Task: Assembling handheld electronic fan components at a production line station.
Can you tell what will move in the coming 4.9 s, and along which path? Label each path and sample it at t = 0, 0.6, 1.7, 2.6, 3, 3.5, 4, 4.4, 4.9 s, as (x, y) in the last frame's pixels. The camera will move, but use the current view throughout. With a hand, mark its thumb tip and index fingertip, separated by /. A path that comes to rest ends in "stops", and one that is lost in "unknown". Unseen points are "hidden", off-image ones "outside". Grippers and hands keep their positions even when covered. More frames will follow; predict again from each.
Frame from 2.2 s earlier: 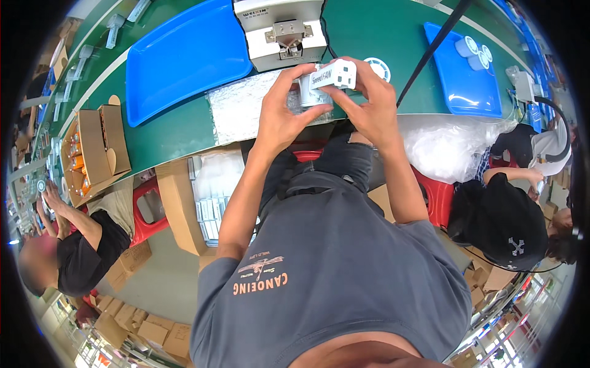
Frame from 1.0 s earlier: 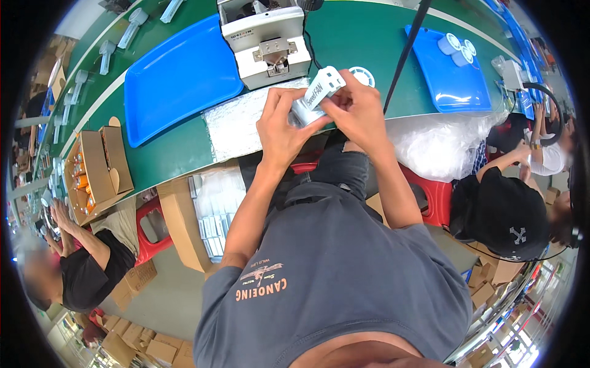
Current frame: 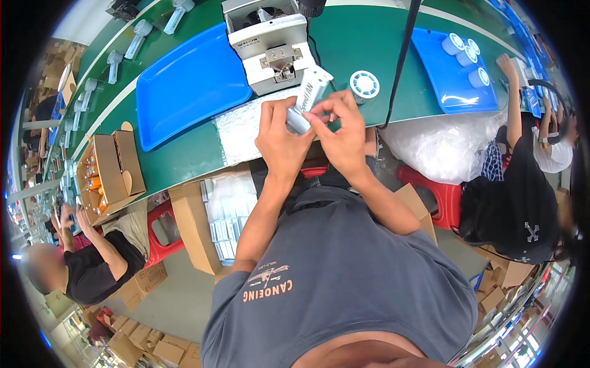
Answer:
light blue handheld fan: (307, 101) (360, 181) outside hidden hidden hidden hidden hidden hidden
round light blue fan head: hidden outside outside outside (479, 93) (469, 91) (450, 88) (459, 165) (300, 141)
light blue fan handle: hidden hidden hidden hidden hidden hidden hidden (182, 197) (270, 118)
light blue fan handle: hidden hidden hidden hidden hidden hidden hidden (162, 213) (237, 135)
light blue fan handle: hidden hidden hidden hidden hidden hidden hidden (155, 218) (220, 146)
light blue fan handle: hidden hidden hidden hidden hidden hidden hidden (149, 221) (212, 146)
left hand: (315, 118)/(296, 100) (355, 193)/(358, 176) (270, 137)/(267, 135) (248, 194)/(245, 197) (248, 229)/(232, 226) (251, 226)/(232, 225) (237, 226)/(231, 220) (165, 232)/(159, 183) (227, 149)/(231, 111)
right hand: (309, 117)/(315, 109) (389, 165)/(377, 147) outside outside (492, 107)/(472, 83) (476, 98)/(460, 82) (462, 96)/(449, 82) (466, 184)/(442, 130) (305, 144)/(293, 120)

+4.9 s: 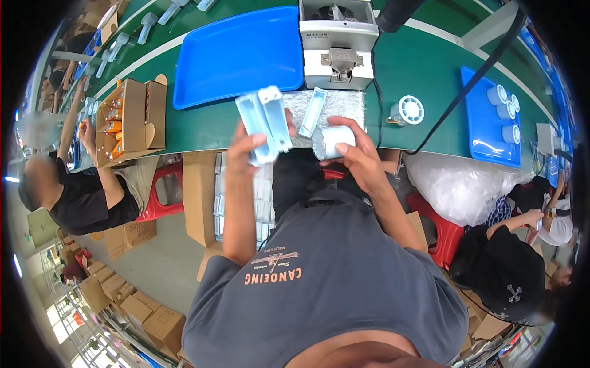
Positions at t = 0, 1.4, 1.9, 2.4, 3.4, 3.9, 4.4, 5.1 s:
round light blue fan head: (333, 143) (337, 131) (342, 123) (348, 131) (336, 123) (337, 125) (340, 125) (343, 150)
light blue fan handle: (313, 112) (278, 86) (307, 88) (333, 95) (363, 108) (360, 119) (358, 105) (345, 106)
light blue fan handle: (275, 120) (271, 53) stops
light blue fan handle: (258, 127) (244, 55) stops
light blue fan handle: (251, 124) (250, 38) stops
left hand: (264, 132)/(275, 95) (272, 74)/(274, 63) (308, 81)/(305, 64) (341, 110)/(324, 79) (343, 142)/(338, 96) (346, 142)/(345, 106) (348, 137)/(342, 106) (340, 144)/(345, 120)
right hand: (340, 147)/(333, 120) (321, 116)/(321, 110) (333, 116)/(343, 96) (329, 111)/(332, 88) (357, 119)/(365, 91) (359, 129)/(360, 101) (361, 127)/(372, 107) (367, 134)/(366, 136)

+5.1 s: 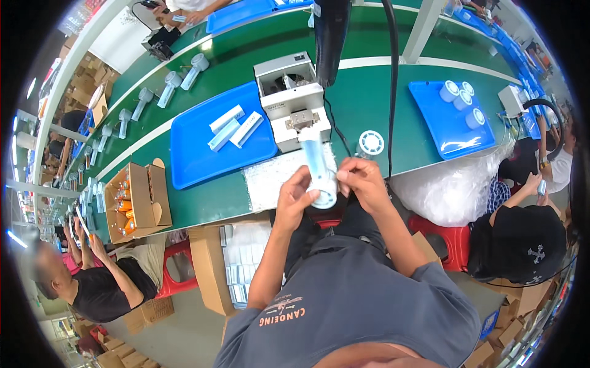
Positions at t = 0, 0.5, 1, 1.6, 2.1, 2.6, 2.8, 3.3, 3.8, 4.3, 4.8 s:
round light blue fan head: (322, 194) (374, 205) (360, 18) (355, 8) hidden hidden hidden hidden hidden hidden hidden
light blue fan handle: (314, 156) (408, 180) (383, 30) (363, 17) hidden hidden hidden hidden hidden hidden hidden
round light blue fan head: (370, 144) (370, 144) (370, 144) (370, 144) (370, 144) (437, 170) (351, 215) (330, 194) (312, 170) (313, 174) (321, 174)
light blue fan handle: (246, 130) (246, 130) (246, 130) (258, 153) (311, 266) (284, 165) (285, 157) (285, 157) (276, 147) (325, 153) (332, 156)
left hand: (319, 190)/(319, 168) (338, 187)/(345, 179) (242, 147)/(229, 137) (239, 165)/(243, 157) (301, 276)/(316, 256) (299, 172)/(298, 163) (291, 161)/(299, 155) (291, 163)/(296, 153) (303, 160)/(281, 140) (333, 171)/(309, 144) (336, 183)/(322, 152)
right hand: (340, 175)/(340, 176) (426, 152)/(415, 169) (384, 31)/(377, 32) (365, 29)/(367, 27) (379, 163)/(365, 136) (453, 168)/(442, 163) (346, 207)/(345, 206) (317, 185)/(318, 188) (306, 185)/(315, 149) (322, 165)/(318, 142) (331, 168)/(329, 143)

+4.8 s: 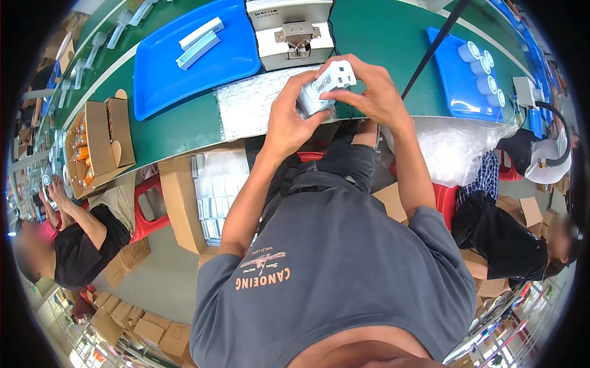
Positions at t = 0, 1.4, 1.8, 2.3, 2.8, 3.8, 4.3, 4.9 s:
round light blue fan head: (313, 101) (310, 90) (316, 97) (348, 179) outside outside outside hidden
light blue fan handle: (330, 81) (317, 58) (299, 51) (387, 149) outside outside outside hidden
light blue fan handle: (198, 51) (198, 51) (198, 51) (198, 51) (198, 51) (170, 72) (208, 72) (243, 80)
round light blue fan head: outside outside outside outside outside outside (471, 84) (305, 123)
left hand: (329, 113)/(315, 75) (326, 95)/(311, 72) (316, 87)/(310, 69) (348, 159)/(360, 143) (212, 83)/(206, 68) (190, 66)/(177, 60) (222, 74)/(219, 62) (261, 77)/(258, 71)
right hand: (326, 96)/(327, 66) (329, 81)/(327, 64) (342, 83)/(346, 78) (410, 122)/(397, 134) outside outside (490, 83)/(459, 51) (294, 123)/(297, 104)

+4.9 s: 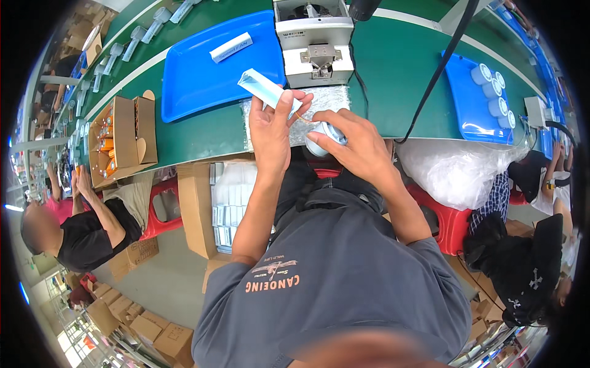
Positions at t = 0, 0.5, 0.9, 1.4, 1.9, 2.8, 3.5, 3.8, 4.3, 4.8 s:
light blue fan handle: (269, 93) (307, 93) (328, 91) (320, 93) (348, 88) (351, 97) (344, 88) (340, 99) (414, 150) outside
round light blue fan head: (324, 138) (327, 117) (323, 111) (314, 115) (325, 110) (323, 109) (323, 107) (333, 143) (378, 185) outside
left hand: (286, 92)/(283, 86) (336, 104)/(311, 82) (339, 111)/(318, 86) (338, 118)/(312, 91) (346, 120)/(327, 85) (343, 118)/(335, 86) (344, 115)/(330, 87) (335, 134)/(338, 122) (366, 163)/(372, 165) (275, 120)/(272, 118)
right hand: (314, 137)/(318, 119) (327, 128)/(338, 95) (324, 124)/(338, 95) (335, 105)/(340, 107) (345, 98)/(348, 85) (347, 105)/(356, 96) (352, 104)/(359, 105) (361, 130)/(361, 130) (434, 138)/(425, 141) outside/(417, 0)

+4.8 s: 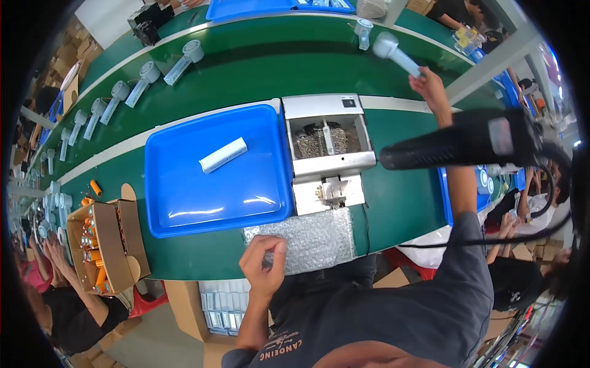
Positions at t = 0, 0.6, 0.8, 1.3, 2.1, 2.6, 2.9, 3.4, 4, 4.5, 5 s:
light blue fan handle: (223, 155) (223, 155) (212, 149) (323, 336) (288, 236) (290, 240) (303, 241) (304, 243) (305, 254) (319, 235) (360, 230)
round light blue fan head: (385, 45) (408, 39) (408, 39) (408, 39) hidden hidden hidden hidden hidden hidden hidden
round light blue fan head: hidden hidden hidden (486, 185) (396, 310) (334, 299) (355, 311) (365, 299) (369, 266) (339, 262) (349, 250)
left hand: (282, 242)/(280, 241) (234, 157)/(228, 135) (196, 165)/(195, 150) (323, 339)/(331, 319) (289, 241)/(298, 219) (291, 236)/(295, 222) (309, 247)/(300, 225) (308, 249)/(298, 224) (308, 253)/(294, 224) (319, 225)/(312, 211) (354, 227)/(339, 213)
right hand: (419, 68)/(414, 71) (418, 66)/(417, 67) (411, 120)/(409, 118) (478, 182)/(491, 179) (398, 317)/(392, 279) (338, 303)/(317, 283) (364, 315)/(338, 284) (385, 297)/(338, 257) (390, 241)/(336, 239) (339, 270)/(334, 242) (344, 256)/(360, 234)

